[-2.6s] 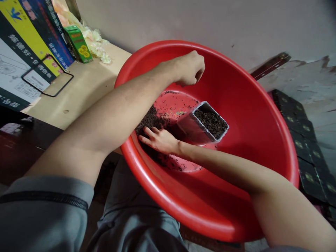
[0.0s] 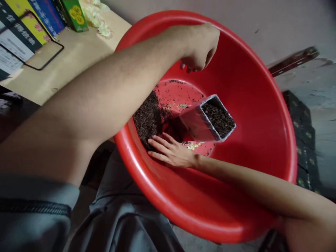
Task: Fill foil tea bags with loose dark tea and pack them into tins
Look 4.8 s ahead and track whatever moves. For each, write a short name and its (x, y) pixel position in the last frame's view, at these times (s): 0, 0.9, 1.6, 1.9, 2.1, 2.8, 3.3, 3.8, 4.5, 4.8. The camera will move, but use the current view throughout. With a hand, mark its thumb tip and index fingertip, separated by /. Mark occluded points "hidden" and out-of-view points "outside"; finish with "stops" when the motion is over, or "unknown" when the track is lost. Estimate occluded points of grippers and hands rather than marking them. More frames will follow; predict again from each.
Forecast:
handful of loose dark tea: (149, 137) (141, 125) (194, 95) (224, 98) (224, 99) (146, 128) (146, 128) (143, 129) (196, 107) (231, 102)
left hand: (195, 68)/(200, 75) (193, 72)/(197, 77) (189, 73)/(193, 78) (192, 77)/(192, 78) (188, 79)/(191, 78) (187, 74)/(188, 78) (189, 77)/(195, 73) (187, 83)/(200, 64) (184, 84)/(186, 73) (182, 85)/(182, 76)
right hand: (160, 154)/(148, 152) (140, 127)/(138, 127) (186, 100)/(182, 95) (218, 101)/(213, 95) (217, 103)/(212, 96) (170, 154)/(157, 147) (148, 143)/(140, 141) (142, 131)/(142, 131) (185, 110)/(178, 108) (222, 105)/(217, 101)

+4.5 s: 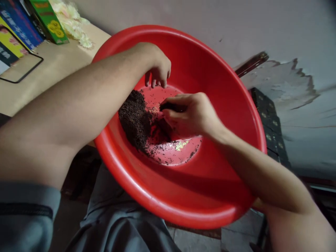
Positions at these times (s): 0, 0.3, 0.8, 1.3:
handful of loose dark tea: (171, 107) (203, 101) hidden hidden
left hand: (164, 88)/(165, 78) (162, 89)/(162, 81) (164, 92)/(163, 86) (167, 93)/(167, 86)
right hand: (164, 111)/(159, 110) (197, 104)/(194, 101) (197, 111)/(187, 111) (193, 110)/(187, 110)

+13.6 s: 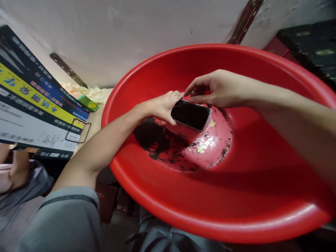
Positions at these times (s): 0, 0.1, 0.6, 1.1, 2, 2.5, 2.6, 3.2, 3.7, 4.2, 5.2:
open foil tea bag in clear plastic sleeve: (189, 119) (189, 120) (187, 120) (190, 119) (197, 121) (194, 121) (194, 121) (191, 120) (189, 121) (184, 122) (185, 126)
right hand: (186, 99)/(183, 98) (187, 91)/(186, 92) (194, 98)/(182, 87) (211, 70)/(207, 68) (213, 78)/(210, 75) (211, 84)/(207, 78) (213, 82)/(208, 77) (196, 98)/(201, 97) (188, 114)/(188, 108) (189, 100)/(187, 97) (190, 112)/(187, 106)

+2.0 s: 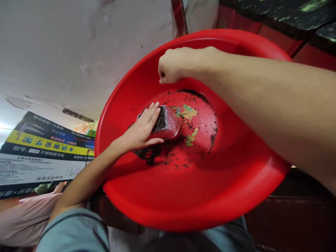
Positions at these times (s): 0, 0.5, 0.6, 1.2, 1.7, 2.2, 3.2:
open foil tea bag in clear plastic sleeve: (164, 122) (162, 124) (162, 123) (160, 123) (162, 123) (158, 126) (164, 128)
left hand: (162, 144)/(162, 106) (161, 147)/(160, 108) (161, 147)/(160, 109) (158, 134)/(150, 99) (163, 142)/(155, 105) (135, 101)/(134, 92) unknown
right hand: (162, 81)/(162, 79) (163, 87)/(160, 82) (164, 84)/(162, 81) (154, 104)/(163, 100) (156, 119)/(160, 112) (153, 106)/(154, 103) (159, 116)/(160, 110)

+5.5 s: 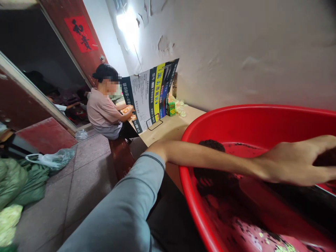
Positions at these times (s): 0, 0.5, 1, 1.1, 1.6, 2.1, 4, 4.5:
open foil tea bag in clear plastic sleeve: (299, 196) (308, 207) (308, 195) (314, 194) (332, 197) (325, 198) (302, 198) (302, 198)
left hand: (332, 175)/(335, 161) outside outside outside outside (335, 175)/outside (287, 138)/(274, 141) unknown

